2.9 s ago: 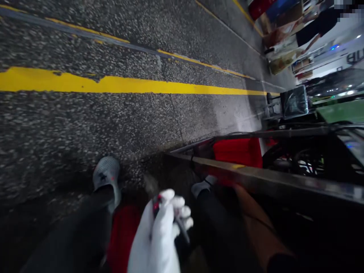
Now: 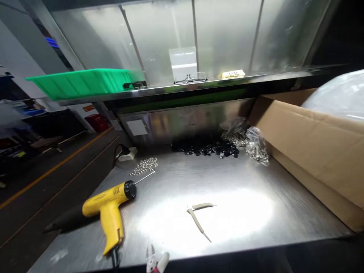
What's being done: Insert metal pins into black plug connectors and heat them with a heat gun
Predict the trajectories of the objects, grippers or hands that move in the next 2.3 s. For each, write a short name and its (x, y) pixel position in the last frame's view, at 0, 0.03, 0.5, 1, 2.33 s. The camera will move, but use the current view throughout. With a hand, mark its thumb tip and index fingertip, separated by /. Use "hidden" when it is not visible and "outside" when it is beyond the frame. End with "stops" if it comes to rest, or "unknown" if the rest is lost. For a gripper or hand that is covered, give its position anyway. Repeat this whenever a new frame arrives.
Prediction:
red and black cutting pliers: hidden hidden hidden (170, 247) (179, 203)
black plug connector: hidden hidden hidden (190, 187) (190, 197)
right hand: outside/(223, 257) outside/(223, 257) (191, 160)/(191, 154) (188, 191)/(189, 184) (195, 200)/(188, 196)

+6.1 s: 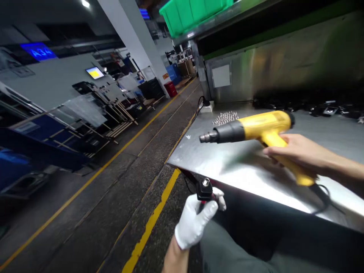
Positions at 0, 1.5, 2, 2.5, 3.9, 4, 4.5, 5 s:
red and black cutting pliers: (205, 203) (225, 159) (227, 159) (227, 157) (230, 157) stops
yellow heat gun: (264, 127) hidden hidden (322, 130) (312, 137) stops
black plug connector: (204, 189) (216, 151) (220, 150) (221, 146) (223, 146) stops
left hand: (218, 204)/(223, 199) (235, 167)/(235, 175) (238, 167)/(238, 174) (237, 165)/(237, 172) (240, 166)/(240, 172) stops

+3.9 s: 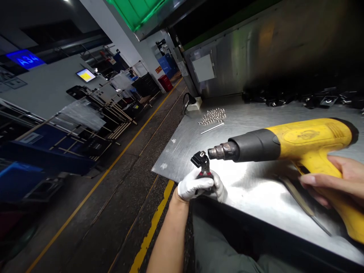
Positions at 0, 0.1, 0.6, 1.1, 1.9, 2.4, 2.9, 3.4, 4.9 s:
left hand: (214, 184)/(217, 187) (213, 183)/(217, 187) (213, 183)/(217, 187) (214, 183)/(217, 187) (216, 182)/(219, 186) (216, 181)/(219, 185) (216, 181)/(219, 185) (218, 179)/(220, 183) (220, 175)/(223, 179)
right hand: (305, 182)/(315, 190) (304, 181)/(313, 188) (305, 183)/(315, 190) (306, 181)/(315, 189) (307, 180)/(321, 194) (306, 179)/(318, 191) (306, 179)/(318, 193) (304, 178)/(318, 191) (304, 176)/(317, 190)

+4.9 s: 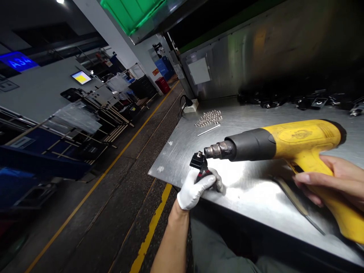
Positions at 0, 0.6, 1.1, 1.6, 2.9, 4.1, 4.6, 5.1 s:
red and black cutting pliers: (204, 172) (204, 172) (199, 175) (187, 170) stops
black plug connector: (198, 160) (199, 160) (198, 161) (198, 167) (202, 167) stops
left hand: (216, 177)/(219, 181) (216, 177)/(220, 181) (212, 173)/(214, 175) (191, 171)/(187, 168) stops
right hand: (298, 177)/(310, 189) (299, 177)/(311, 191) (299, 176)/(309, 187) (304, 181)/(316, 196) (301, 185)/(316, 195) (300, 182)/(311, 189) (300, 182)/(308, 186) (297, 182)/(308, 187)

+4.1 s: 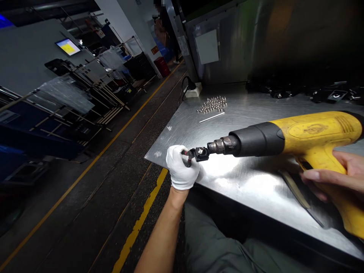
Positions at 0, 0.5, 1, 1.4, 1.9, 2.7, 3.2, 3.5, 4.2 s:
yellow heat gun: (308, 135) (308, 134) (308, 134) (308, 134) (307, 134) (307, 134) (309, 131) (318, 137) (351, 156)

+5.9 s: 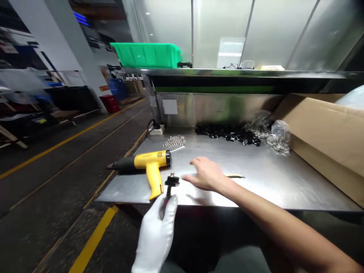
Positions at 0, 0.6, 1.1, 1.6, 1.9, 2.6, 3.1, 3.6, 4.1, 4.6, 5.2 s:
red and black cutting pliers: (168, 195) (196, 182) (202, 172) (208, 161) (209, 163) (211, 167) (211, 168) (212, 168) (213, 168) (213, 169) (215, 170)
black plug connector: (172, 180) (206, 175) (211, 168) (216, 162) (218, 167) (220, 172) (219, 171) (220, 170) (220, 168) (227, 164) (228, 165)
thin metal rod: (177, 149) (175, 155) (225, 155) (233, 158) (234, 161) (236, 165) stops
left hand: (176, 198)/(176, 200) (196, 183)/(193, 181) (205, 174)/(201, 174) (211, 164)/(208, 159) (211, 166)/(211, 161) (213, 169)/(211, 166) (214, 170)/(210, 169) (216, 170)/(210, 171) (217, 169)/(211, 171) (211, 172)/(210, 174) (216, 172)/(212, 173)
right hand: (189, 174)/(190, 166) (177, 156)/(176, 151) (227, 159)/(226, 156) (238, 157)/(236, 158) (237, 162)/(236, 162) (237, 164)/(237, 167) stops

